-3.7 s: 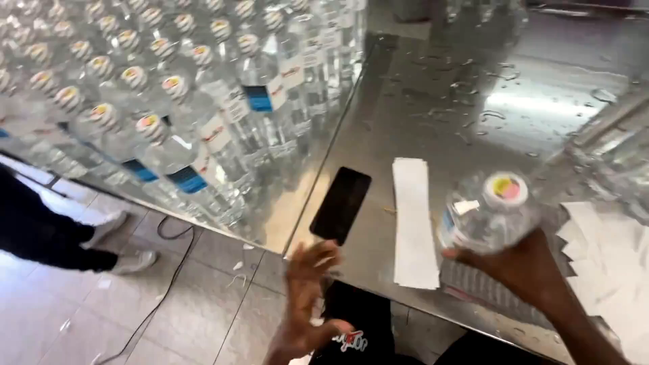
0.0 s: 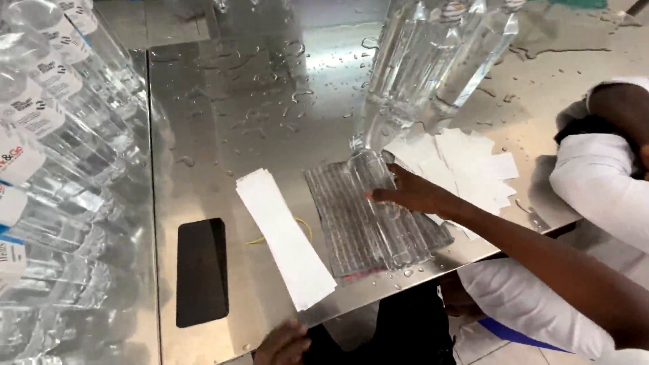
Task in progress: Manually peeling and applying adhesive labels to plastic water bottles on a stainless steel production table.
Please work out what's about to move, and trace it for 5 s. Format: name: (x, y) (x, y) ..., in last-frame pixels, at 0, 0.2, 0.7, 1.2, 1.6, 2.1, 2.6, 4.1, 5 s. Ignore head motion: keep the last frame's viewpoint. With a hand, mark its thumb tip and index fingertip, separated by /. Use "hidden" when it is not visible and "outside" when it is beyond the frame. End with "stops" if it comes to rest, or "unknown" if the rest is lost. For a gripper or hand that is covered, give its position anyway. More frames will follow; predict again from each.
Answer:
clear plastic water bottle: (387, 208) (371, 211) (354, 216) (390, 213) (366, 221) stops
blue and white adhesive label: hidden hidden hidden hidden hidden (293, 257) outside (436, 325) (501, 297)
left hand: (301, 343)/(314, 327) (323, 319)/(320, 294) (320, 318)/(308, 287) (315, 315)/(312, 297) (317, 315)/(317, 299) (308, 320)/(310, 314) outside (432, 333)/(440, 309) (438, 178)/(436, 191)
right hand: (369, 190)/(386, 166) (377, 194)/(375, 171) (345, 210)/(359, 174) (384, 204)/(387, 167) (361, 220)/(363, 176) (400, 293)/(386, 273) outside (438, 334)/(434, 323) (523, 298)/(500, 269)

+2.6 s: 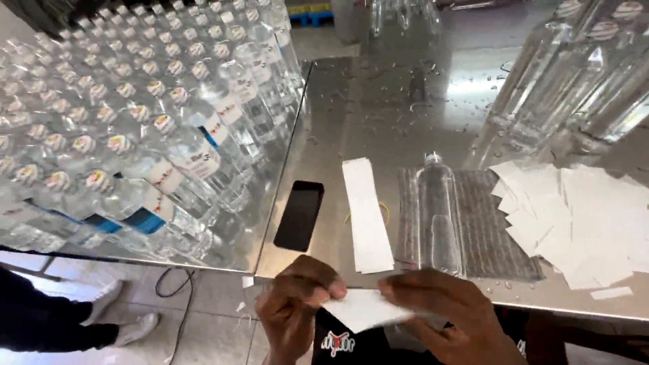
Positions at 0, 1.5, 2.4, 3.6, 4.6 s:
blue and white adhesive label: (365, 308) (467, 301) (580, 345) (468, 250) (486, 302)
left hand: (321, 288)/(326, 294) (453, 291)/(472, 284) (527, 190)/(526, 206) (457, 264)/(470, 262) (477, 310)/(489, 305)
right hand: (399, 309)/(388, 281) (469, 317)/(470, 307) (608, 353)/(593, 319) outside/(520, 347) (542, 325)/(519, 321)

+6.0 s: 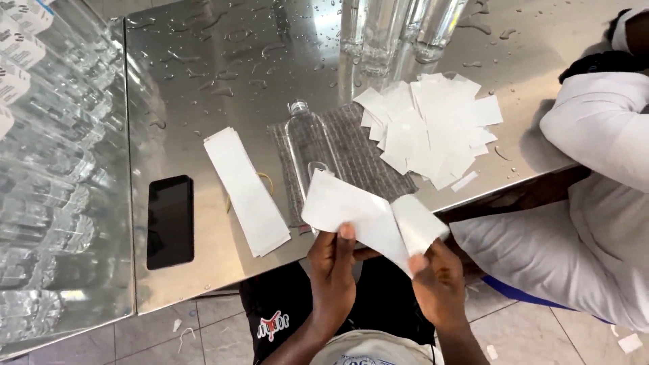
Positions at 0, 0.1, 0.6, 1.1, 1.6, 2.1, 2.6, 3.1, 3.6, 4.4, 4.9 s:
blue and white adhesive label: (355, 215) (360, 219) (319, 238) (292, 310) (324, 305) (363, 285) (342, 265) (320, 155) (309, 134) stops
white backing paper piece: (418, 223) (413, 226) (464, 181) (433, 89) stops
left hand: (348, 232)/(364, 221) (344, 231)/(360, 233) (303, 252)/(287, 215) (286, 296)/(295, 298) (303, 283)/(273, 270) (311, 293)/(292, 232) (302, 278)/(298, 264) (282, 169)/(266, 147) (283, 134)/(275, 137) (283, 133)/(276, 138) (287, 135)/(282, 139)
right hand: (414, 259)/(402, 228) (421, 244)/(401, 234) (479, 175)/(469, 155) (439, 153)/(441, 143) (390, 312)/(345, 296) (363, 262)/(352, 256) (369, 239)/(337, 221) (350, 152)/(350, 147) (331, 116)/(344, 112) (334, 121)/(347, 120) (329, 124)/(339, 129)

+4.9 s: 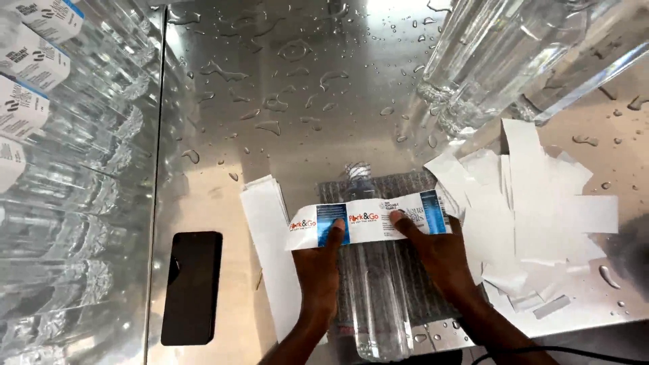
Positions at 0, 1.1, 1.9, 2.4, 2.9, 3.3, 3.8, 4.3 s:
clear plastic water bottle: (373, 266) (422, 338) (418, 323) (436, 254) (447, 324) outside outside outside
blue and white adhesive label: (369, 220) (418, 351) (410, 342) (430, 274) (415, 328) outside outside outside
left hand: (341, 223)/(332, 214) outside/(384, 342) (419, 353)/(374, 282) outside outside outside outside outside
right hand: (394, 217)/(403, 215) (457, 326)/(467, 285) outside/(469, 286) (421, 298)/(428, 265) (451, 356)/(442, 326) (365, 325)/(355, 295) outside/(301, 328) outside

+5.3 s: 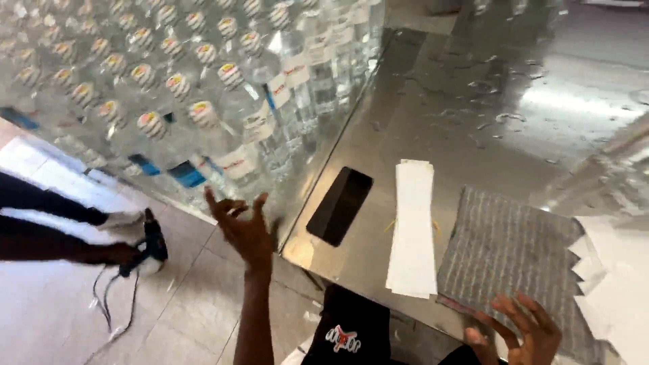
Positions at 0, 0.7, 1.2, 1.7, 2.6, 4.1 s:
clear plastic water bottle: outside outside outside outside (532, 278) (530, 278)
left hand: (263, 196)/(206, 192) (316, 246)/(306, 219) unknown
right hand: (473, 322)/(500, 298) outside/(633, 338) outside outside (522, 229)/(557, 220) outside

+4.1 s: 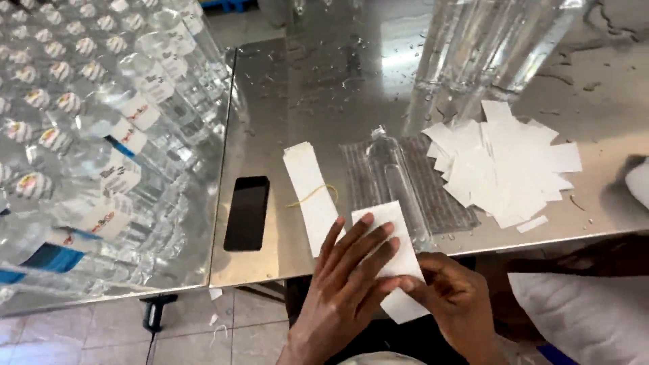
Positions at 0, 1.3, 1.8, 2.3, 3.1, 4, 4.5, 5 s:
blue and white adhesive label: (393, 259) (477, 276) (515, 288) (541, 257) (444, 235) (434, 218) (421, 211) (402, 218)
white backing paper piece: hidden (446, 233) (475, 210) hidden hidden hidden hidden hidden
white backing paper piece: hidden hidden hidden hidden hidden (504, 245) (489, 224) (478, 221)
left hand: (396, 280)/(397, 242) (443, 238)/(457, 237) (472, 193)/(474, 188) (482, 203)/(488, 213) (453, 249)/(464, 257) (440, 242)/(443, 220) (417, 224)/(406, 196) (389, 223)/(382, 196)
right hand: (401, 281)/(403, 274) (491, 279)/(465, 252) (541, 297)/(509, 269) (550, 253)/(567, 228) (482, 276)/(474, 264) (547, 260)/(534, 257) (497, 305)/(483, 243) (490, 246)/(477, 237)

